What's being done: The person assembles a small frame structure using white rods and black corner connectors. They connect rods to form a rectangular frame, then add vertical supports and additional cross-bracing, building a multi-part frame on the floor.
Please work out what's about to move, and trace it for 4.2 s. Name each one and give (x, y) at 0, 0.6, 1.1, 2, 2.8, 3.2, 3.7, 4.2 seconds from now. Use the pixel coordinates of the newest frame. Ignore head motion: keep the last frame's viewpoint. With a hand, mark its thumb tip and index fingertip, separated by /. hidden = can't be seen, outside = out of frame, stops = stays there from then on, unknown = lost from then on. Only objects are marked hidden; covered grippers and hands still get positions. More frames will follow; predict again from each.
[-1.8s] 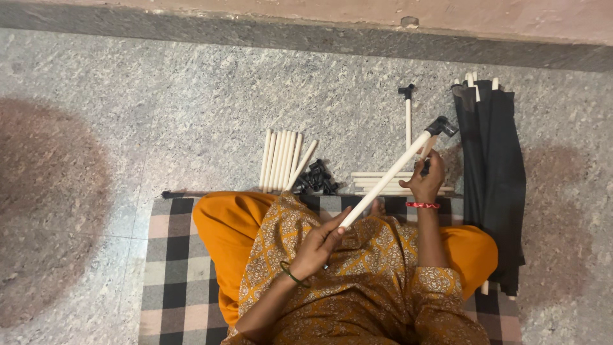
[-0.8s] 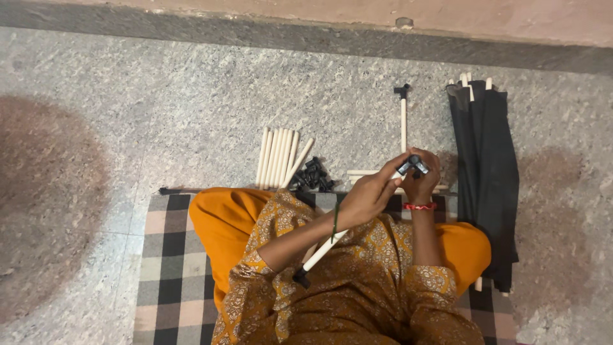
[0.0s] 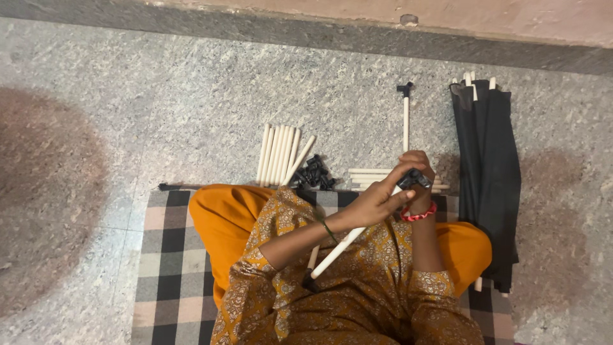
white rod frame section with black corner connectors: (358, 231) (353, 222) (349, 208) (331, 171) (329, 170) (328, 164) (344, 144) (393, 114)
short white rod: (313, 257) (312, 247) (293, 210) (257, 138) (260, 100) (264, 86) (252, 120) (250, 129)
short white rod with black connector: hidden hidden hidden (419, 190) hidden hidden hidden (391, 180)
left hand: (413, 193)/(422, 167) (403, 163)/(423, 162) (395, 150)/(409, 147) (384, 166)/(380, 150) (388, 194)/(369, 182) (390, 182)/(371, 180) (411, 165)/(407, 149) (221, 110)/(211, 102)
right hand: (406, 178)/(403, 159) (389, 166)/(400, 157) (388, 160)/(396, 151) (375, 203)/(371, 175) (500, 192)/(483, 129) (457, 202)/(447, 132) (436, 174)/(424, 159) (460, 166)/(442, 156)

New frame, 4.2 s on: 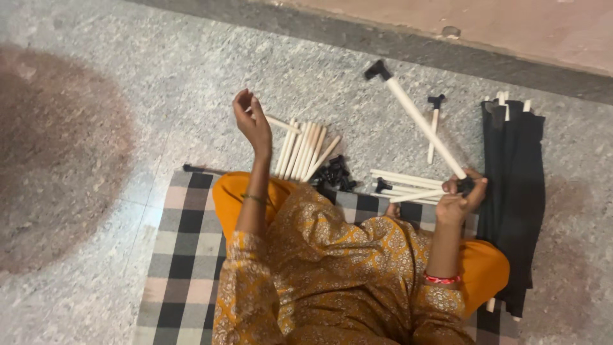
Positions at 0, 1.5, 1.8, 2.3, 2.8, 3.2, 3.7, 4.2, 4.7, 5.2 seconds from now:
white rod frame section with black corner connectors: (422, 125) (431, 143) (428, 140) (421, 149) (434, 145) (427, 155) (421, 162) (411, 173) (410, 177) (419, 182)
short white rod: (279, 123) (353, 116) (348, 113) (343, 122) (340, 141) (337, 153) (338, 170) (336, 185) hidden hidden
left hand: (253, 101)/(245, 92) (345, 131)/(351, 107) (344, 126)/(350, 106) (349, 89)/(374, 90) (377, 89)/(386, 99) (362, 101)/(367, 127) (351, 127)/(363, 138) (339, 154)/(351, 167) (339, 160)/(351, 164) (351, 184)/(359, 175)
right hand: (486, 185)/(468, 173) (484, 189)/(463, 186) (480, 192)/(465, 186) (494, 185)/(476, 184) (506, 182)/(487, 180) (511, 183)/(485, 186) (499, 179)/(485, 175) (472, 173)/(473, 169) (469, 179)/(469, 175) (478, 181)/(478, 177)

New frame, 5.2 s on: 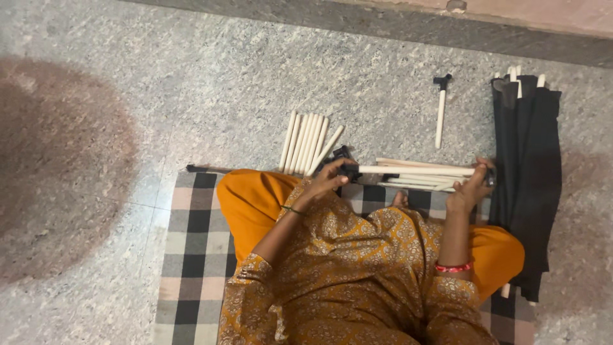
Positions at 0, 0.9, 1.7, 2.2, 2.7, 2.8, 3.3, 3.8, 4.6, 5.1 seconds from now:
white rod frame section with black corner connectors: (418, 171) (408, 164) (358, 66) (364, 60) (367, 70) (367, 70) (361, 72) (361, 72) (350, 71) (339, 71)
long white rod: hidden hidden (419, 166) (416, 162) (410, 157) (410, 158) (413, 157) (421, 174) stops
left hand: (347, 178)/(356, 167) (339, 168)/(344, 169) (338, 131)/(339, 128) (347, 119)/(348, 124) (351, 134)/(354, 136) (353, 135)/(354, 138) (353, 137)/(353, 139) (354, 137)/(353, 139) (345, 135)/(343, 140) (332, 135)/(332, 135)
right hand: (480, 165)/(480, 161) (481, 168)/(489, 156) (414, 166)/(411, 161) (408, 163)/(411, 155) (402, 159)/(402, 149) (401, 159)/(402, 150) (405, 159)/(405, 151) (413, 177)/(411, 169) (413, 177)/(414, 170) (416, 178)/(417, 171)

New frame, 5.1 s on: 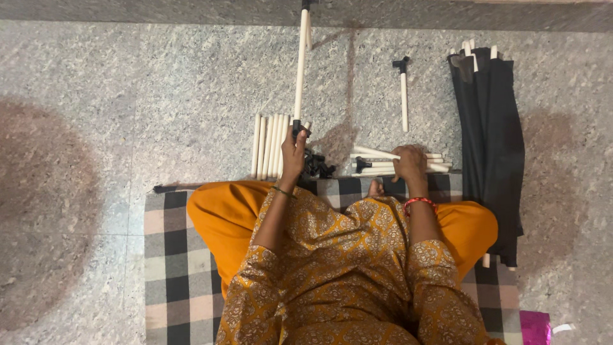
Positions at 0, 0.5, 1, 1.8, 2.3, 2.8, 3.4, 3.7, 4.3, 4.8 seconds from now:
white rod frame section with black corner connectors: (301, 64) (303, 57) (307, 54) (304, 52) (303, 52) (279, 66) stops
short white rod with black connector: (403, 95) (403, 95) (403, 95) (403, 95) (402, 91) (334, 129) (318, 123) (318, 124) (319, 115) (310, 111)
long white rod: (400, 158) (403, 143) (415, 119) (411, 117) (414, 118) (356, 143) (368, 151) (372, 154) (383, 156) (378, 151)
left hand: (303, 131)/(304, 130) (307, 131)/(307, 133) (307, 133)/(308, 135) (307, 133)/(308, 135) (312, 129)/(295, 106) (325, 123)/(320, 109) (321, 117)/(319, 120) (322, 119)/(323, 115) (322, 117)/(319, 108) (316, 115)/(314, 113)
right hand: (395, 161)/(395, 155) (397, 144)/(397, 135) (413, 126)/(417, 116) (406, 123)/(412, 118) (398, 117)/(399, 118) (346, 157)/(348, 150) (369, 159)/(368, 137) (370, 158)/(368, 139) (378, 156)/(375, 137) (369, 145)/(367, 135)

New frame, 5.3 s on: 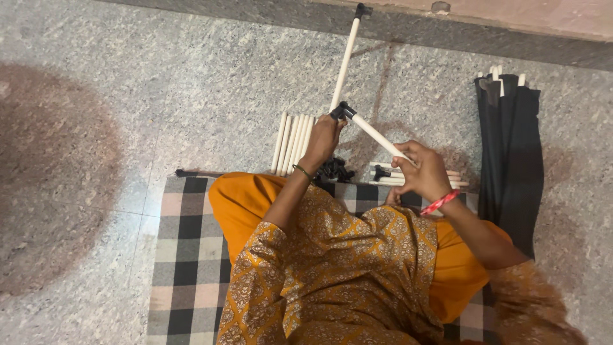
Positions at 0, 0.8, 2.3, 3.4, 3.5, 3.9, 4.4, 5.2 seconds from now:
short white rod with black connector: (339, 117) (337, 113) (327, 115) (324, 114) (325, 115) (325, 114) (313, 111) (323, 116)
long white rod: (401, 157) (395, 155) (391, 159) (401, 144) (400, 144) (401, 139) (387, 136) (387, 155)
black corner connector: hidden hidden hidden (358, 173) (372, 169) (413, 176) (439, 181) (438, 178)
left hand: (344, 122)/(341, 121) (341, 119)/(336, 121) (331, 123)/(330, 119) (330, 119)/(327, 116) (331, 119)/(328, 116) (329, 119)/(329, 115) (321, 117)/(321, 115) (327, 118)/(328, 116)
right hand: (393, 163)/(393, 151) (394, 179)/(397, 144) (421, 168)/(411, 144) (362, 182)/(361, 173) (375, 178)/(375, 172) (415, 187)/(417, 171) (429, 183)/(439, 176) (434, 184)/(441, 175)

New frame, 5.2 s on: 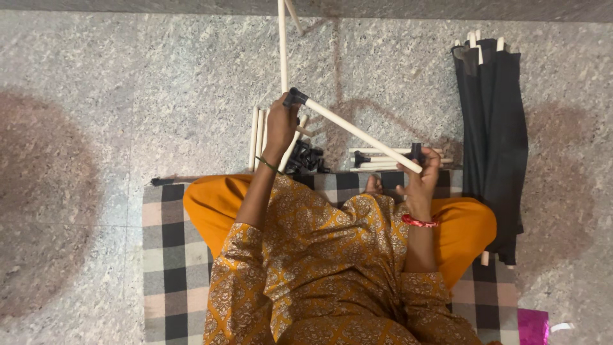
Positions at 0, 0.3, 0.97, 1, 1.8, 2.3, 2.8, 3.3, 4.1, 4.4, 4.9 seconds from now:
long white rod: (363, 135) (368, 135) (378, 124) stops
black corner connector: (417, 153) (429, 158) (436, 167) (437, 166) (442, 169) (433, 165) (426, 165) (428, 167) (433, 165) (432, 166) (442, 163)
right hand: (413, 159)/(420, 149) (431, 172)/(436, 150) (433, 169)/(441, 159) (430, 168)/(441, 158) (458, 177)/(445, 168) (439, 189)/(442, 155) (422, 167)/(438, 153) (422, 174)/(469, 154) (426, 172)/(441, 155) (426, 172)/(450, 154) (435, 164)/(451, 154)

